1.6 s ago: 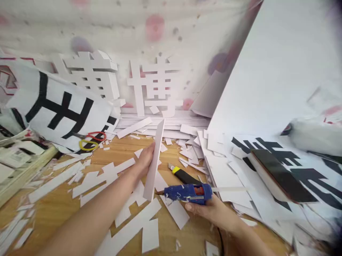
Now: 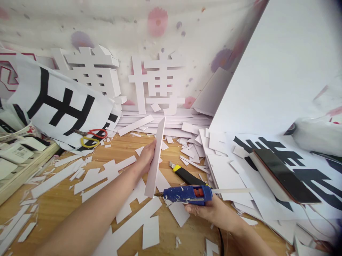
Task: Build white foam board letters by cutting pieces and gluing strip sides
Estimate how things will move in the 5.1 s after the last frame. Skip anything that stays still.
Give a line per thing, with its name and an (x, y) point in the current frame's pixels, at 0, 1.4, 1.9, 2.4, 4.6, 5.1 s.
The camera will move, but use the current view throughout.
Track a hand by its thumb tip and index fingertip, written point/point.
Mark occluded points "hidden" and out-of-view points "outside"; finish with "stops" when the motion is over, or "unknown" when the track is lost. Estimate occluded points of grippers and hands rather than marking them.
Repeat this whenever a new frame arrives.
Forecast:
long white foam board strip: (156, 158) (159, 162) (161, 164) (162, 165) (165, 170) (165, 170)
blue hot glue gun: (189, 195) (192, 189) (193, 186) (195, 183) (201, 178) (205, 175)
left hand: (157, 139)/(159, 148) (162, 141)/(165, 150) (164, 142)/(167, 152) (166, 143)/(169, 154) (172, 147)/(175, 159) (172, 149)/(177, 156)
right hand: (185, 207)/(176, 193) (186, 198)/(177, 188) (186, 196)/(178, 185) (188, 191)/(180, 181) (194, 185)/(189, 181) (197, 180)/(193, 180)

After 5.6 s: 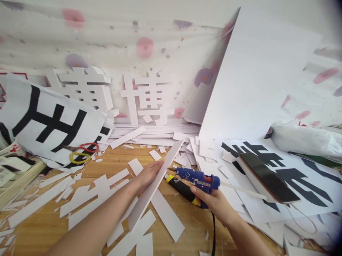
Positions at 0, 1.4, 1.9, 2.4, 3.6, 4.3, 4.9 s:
blue hot glue gun: (198, 179) (208, 172) (211, 170) (214, 169) (220, 165) (218, 166) (211, 168)
right hand: (190, 185)/(189, 189) (198, 176)/(201, 185) (200, 174)/(201, 182) (203, 171)/(207, 183) (208, 167)/(211, 175) (206, 168)/(210, 176) (201, 172)/(204, 181)

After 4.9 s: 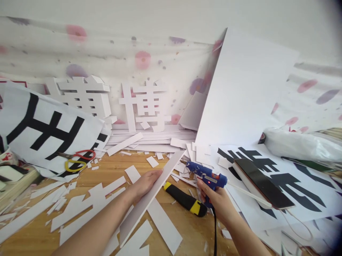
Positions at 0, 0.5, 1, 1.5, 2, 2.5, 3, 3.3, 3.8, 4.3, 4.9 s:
long white foam board strip: (154, 192) (137, 174) (125, 159) (127, 163) (134, 169) (143, 169) (154, 176) (154, 186) (147, 194) (146, 195) (147, 197)
blue hot glue gun: (207, 175) (192, 183) (173, 173) (172, 166) (174, 168) stops
flat white foam Chinese character cutout: (121, 223) (121, 223) (121, 223) (121, 223) (121, 223) (121, 223) (115, 221) (111, 216) stops
left hand: (163, 170)/(168, 176) (142, 152)/(142, 161) (119, 141)/(124, 147) (122, 143)/(121, 150) (128, 152)/(127, 155) (138, 153)/(136, 157) (122, 192)/(122, 177) (117, 173)/(120, 165) (130, 154)/(134, 155) (130, 156)/(134, 157) (131, 157)/(135, 158)
right hand: (198, 179)/(201, 188) (187, 187)/(188, 187) (171, 176)/(172, 174) (168, 170)/(173, 175) (156, 199)/(165, 191) (155, 198)/(149, 192) (167, 209)/(165, 199) (167, 218)/(163, 211) (163, 224)/(157, 219) (164, 225)/(157, 220) (164, 226)/(157, 222)

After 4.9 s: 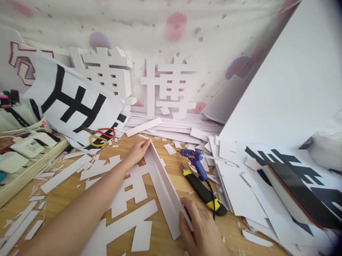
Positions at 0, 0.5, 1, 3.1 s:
right hand: (185, 213)/(178, 209) (186, 212)/(180, 208) (186, 214)/(180, 209) (189, 231)/(187, 230)

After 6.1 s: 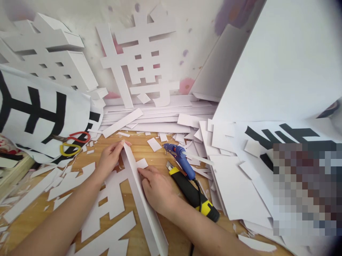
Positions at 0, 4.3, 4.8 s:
right hand: (147, 178)/(136, 175) (152, 220)/(156, 201) (170, 208)/(162, 204)

